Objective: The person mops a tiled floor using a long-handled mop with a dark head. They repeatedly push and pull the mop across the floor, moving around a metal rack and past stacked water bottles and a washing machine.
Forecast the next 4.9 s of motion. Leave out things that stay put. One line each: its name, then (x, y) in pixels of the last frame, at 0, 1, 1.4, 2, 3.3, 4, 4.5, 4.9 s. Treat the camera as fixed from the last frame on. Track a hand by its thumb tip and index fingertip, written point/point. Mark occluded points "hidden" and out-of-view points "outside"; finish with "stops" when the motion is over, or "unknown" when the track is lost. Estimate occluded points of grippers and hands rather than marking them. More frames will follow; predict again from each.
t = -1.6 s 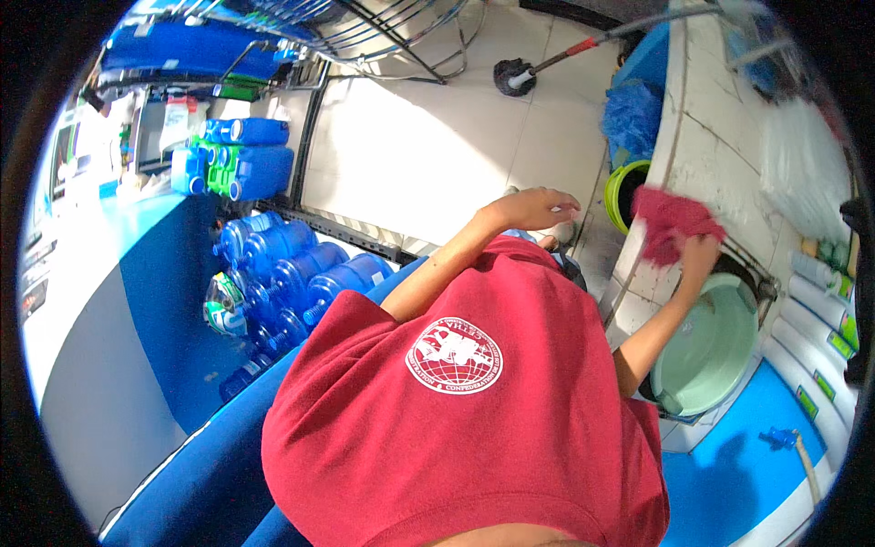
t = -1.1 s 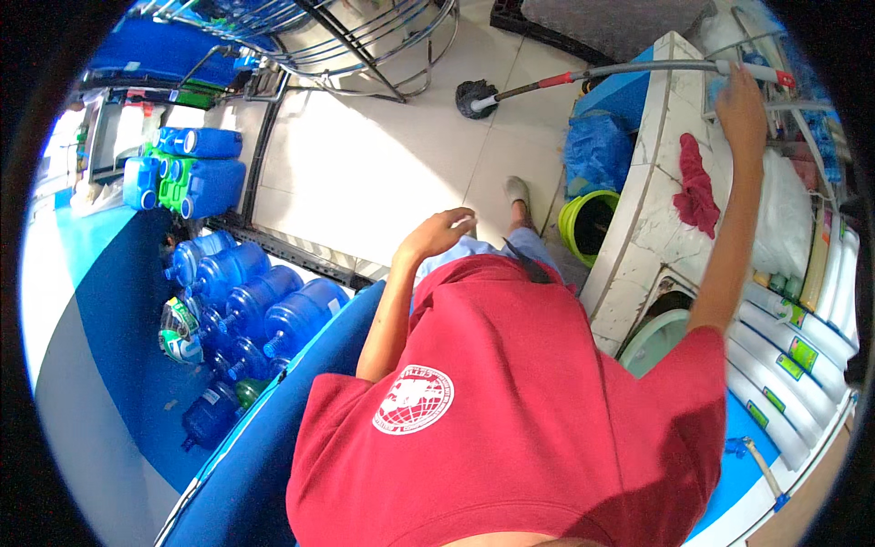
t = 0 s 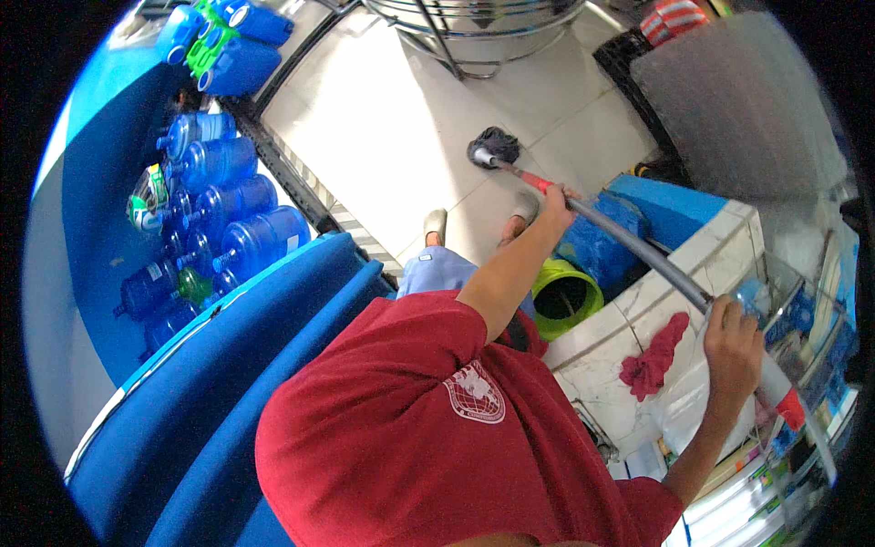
long-handled mop with dark head: (591, 213) (390, 180) (339, 146) (344, 173) (379, 236) (331, 84) (283, 99) (253, 122)
left hand: (557, 182)/(558, 185) (421, 175)/(423, 173) (345, 128)/(342, 141) (410, 168)/(417, 175) (399, 232)/(405, 225) (338, 86)/(343, 64) (327, 107)/(336, 102) (325, 149)/(329, 146)
right hand: (726, 307)/(734, 299) (427, 305)/(449, 260) (316, 196)/(335, 166) (396, 411)/(416, 361) (330, 419)/(346, 357) (252, 150)/(264, 122) (166, 245)/(181, 164) (102, 221)/(126, 169)

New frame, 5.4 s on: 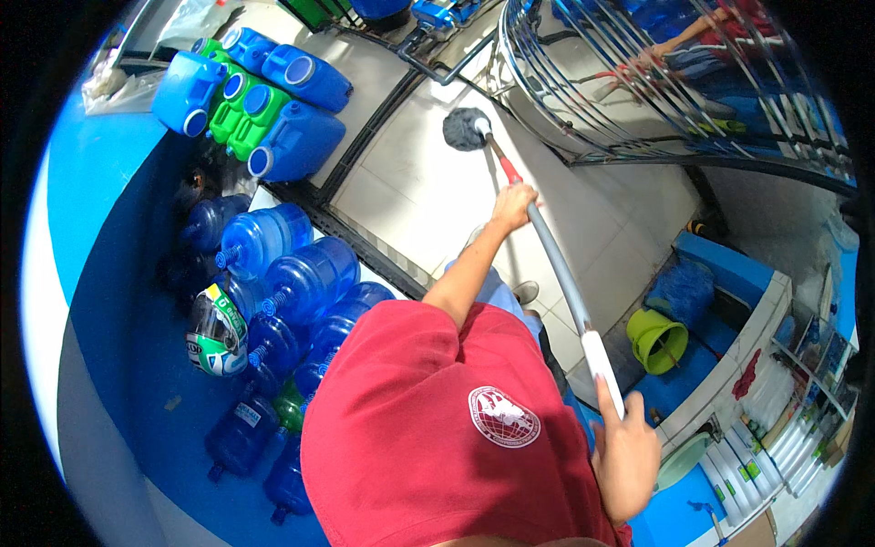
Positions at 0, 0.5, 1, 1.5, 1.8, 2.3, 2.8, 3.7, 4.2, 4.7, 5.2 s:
long-handled mop with dark head: (537, 222) (508, 209) (616, 320) (606, 348) (517, 300) (517, 319) (527, 318) (598, 338) (676, 369) (560, 296) (565, 317)
left hand: (540, 205)/(530, 205) (499, 198)/(501, 175) (603, 295)/(592, 286) (581, 311)/(577, 305) (494, 256)/(488, 250) (508, 288)/(505, 280) (514, 299)/(514, 293) (566, 319)/(567, 312) (656, 364)/(654, 355) (524, 275)/(519, 262) (534, 294)/(535, 288)
right hand: (604, 429)/(606, 380) (547, 371)/(550, 325) (682, 453)/(705, 416) (688, 454)/(711, 426) (603, 420)/(600, 397) (615, 480)/(616, 442) (659, 438)/(668, 401) (683, 440)/(692, 418) (741, 450)/(751, 434) (645, 371)/(648, 350) (639, 432)/(650, 403)

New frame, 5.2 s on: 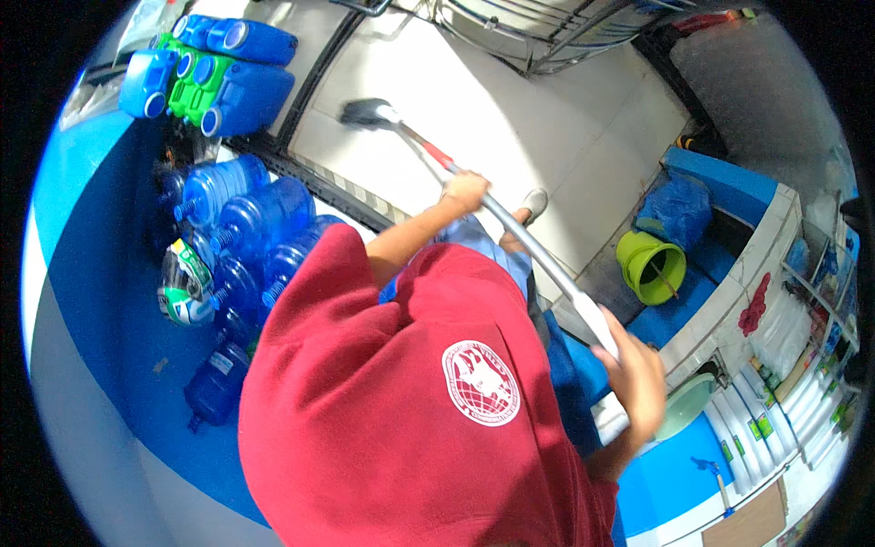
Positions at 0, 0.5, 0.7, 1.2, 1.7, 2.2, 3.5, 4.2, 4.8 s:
long-handled mop with dark head: (496, 209) (598, 261) (589, 205) (559, 184) (637, 221) (515, 141) (404, 119) (544, 156) (615, 297)
left hand: (477, 198)/(478, 192) (577, 253)/(580, 242) (566, 200)/(570, 191) (528, 175)/(530, 168) (634, 242)/(634, 236) (500, 119)/(487, 129) (445, 84)/(437, 97) (547, 110)/(525, 112) (608, 233)/(600, 230)
right hand: (595, 352)/(608, 310) (665, 373)/(670, 346) (678, 294)/(680, 276) (634, 255)/(626, 225) (753, 344)/(758, 336) (623, 230)/(614, 221) (419, 332)/(468, 282) (702, 333)/(708, 315) (762, 429)/(768, 423)

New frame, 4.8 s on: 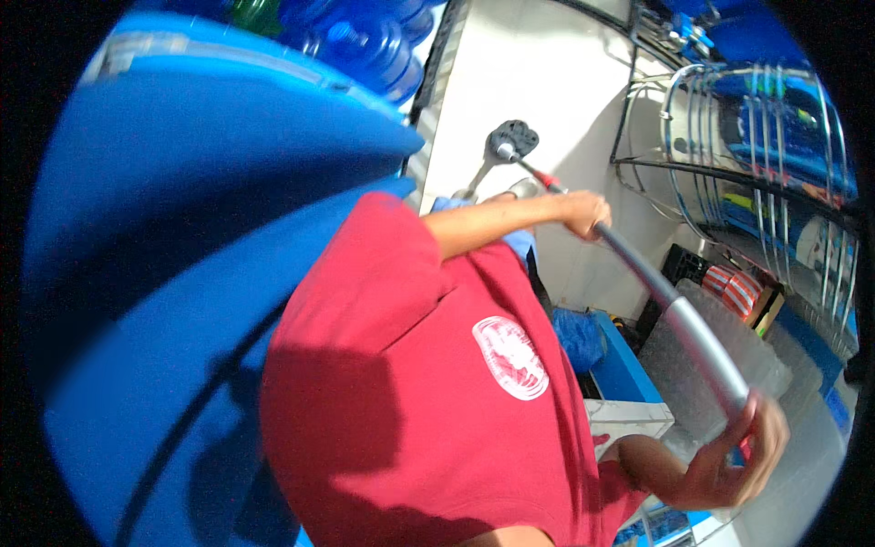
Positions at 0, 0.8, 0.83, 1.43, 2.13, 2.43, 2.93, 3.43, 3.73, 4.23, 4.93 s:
long-handled mop with dark head: (611, 238) (616, 202) (616, 201) (578, 205) (610, 130) (614, 121) (535, 216) (582, 172) (598, 100) (608, 70) (528, 241)
left hand: (596, 236)/(592, 229) (612, 185)/(605, 184) (614, 185)/(607, 184) (576, 193)/(571, 195) (598, 123)/(591, 119) (594, 116)/(584, 121) (507, 210)/(502, 214) (553, 166)/(550, 170) (577, 93)/(572, 97) (587, 70)/(584, 71) (512, 246)/(505, 246)
right hand: (764, 401)/(766, 400) (740, 259)/(765, 281) (744, 258)/(768, 282) (730, 206)/(758, 234) (737, 170)/(759, 204) (760, 92)/(781, 112) (630, 183)/(646, 176) (709, 154)/(728, 149) (748, 138)/(764, 131) (761, 119)/(753, 95) (644, 214)/(644, 204)

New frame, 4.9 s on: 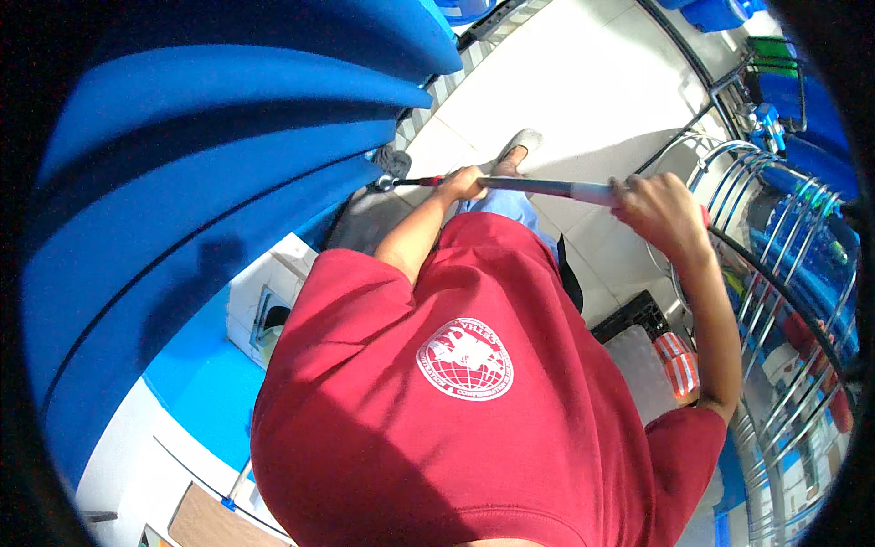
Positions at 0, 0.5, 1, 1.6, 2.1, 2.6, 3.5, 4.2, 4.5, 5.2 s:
long-handled mop with dark head: (502, 183) (598, 142) (606, 30) (553, 105) (477, 296) (500, 204) (579, 64) (594, 9) (544, 84) (428, 276)
left hand: (488, 190)/(482, 187) (572, 138)/(571, 134) (590, 45)/(597, 43) (537, 105)/(545, 102) (460, 273)/(465, 269) (488, 182)/(495, 182) (559, 86)/(556, 75) (571, 13)/(590, 12) (523, 83)/(524, 89) (420, 247)/(427, 248)
right hand: (627, 204)/(632, 195) (740, 269)/(746, 241) (662, 91)/(672, 78) (505, 224)/(546, 220) (430, 478)/(458, 469) (410, 354)/(425, 351) (558, 129)/(595, 123) (567, 56)/(593, 64) (444, 179)/(483, 192) (311, 440)/(337, 446)

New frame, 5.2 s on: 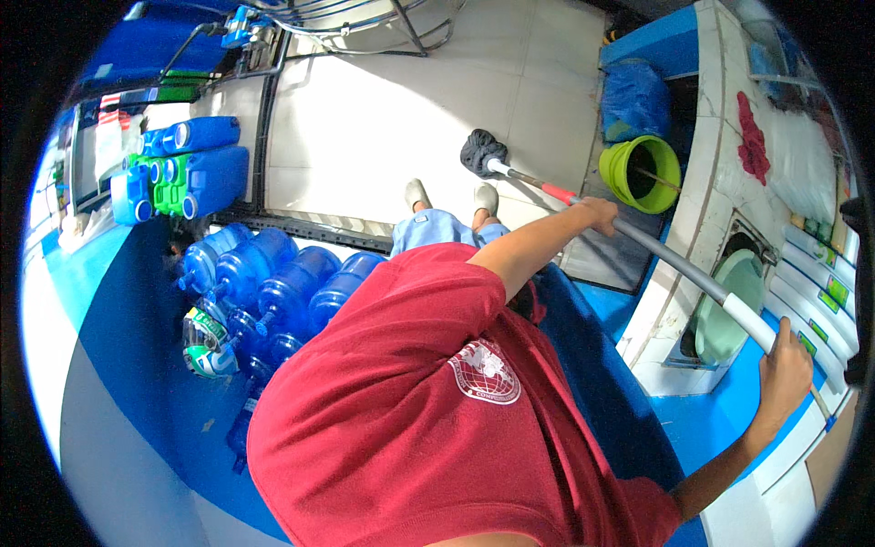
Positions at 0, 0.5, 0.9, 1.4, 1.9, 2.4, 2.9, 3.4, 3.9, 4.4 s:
long-handled mop with dark head: (626, 228) (381, 144) (382, 157) (476, 163) (381, 121) (511, 180) (512, 185) (323, 113) (436, 190) (377, 100)
left hand: (605, 232)/(604, 222) (377, 156)/(372, 142) (396, 166)/(392, 161) (528, 213)/(533, 207) (376, 126)/(379, 119) (504, 199)/(498, 190) (497, 195)/(499, 192) (344, 124)/(339, 109) (451, 209)/(453, 200) (402, 115)/(409, 105)
right hand: (779, 350)/(786, 322) (492, 164)/(486, 148) (480, 226)/(460, 170) (650, 364)/(662, 298) (443, 173)/(448, 157) (639, 289)/(645, 227) (641, 305)/(655, 246) (373, 154)/(385, 122) (489, 402)/(534, 324) (415, 170)/(430, 116)

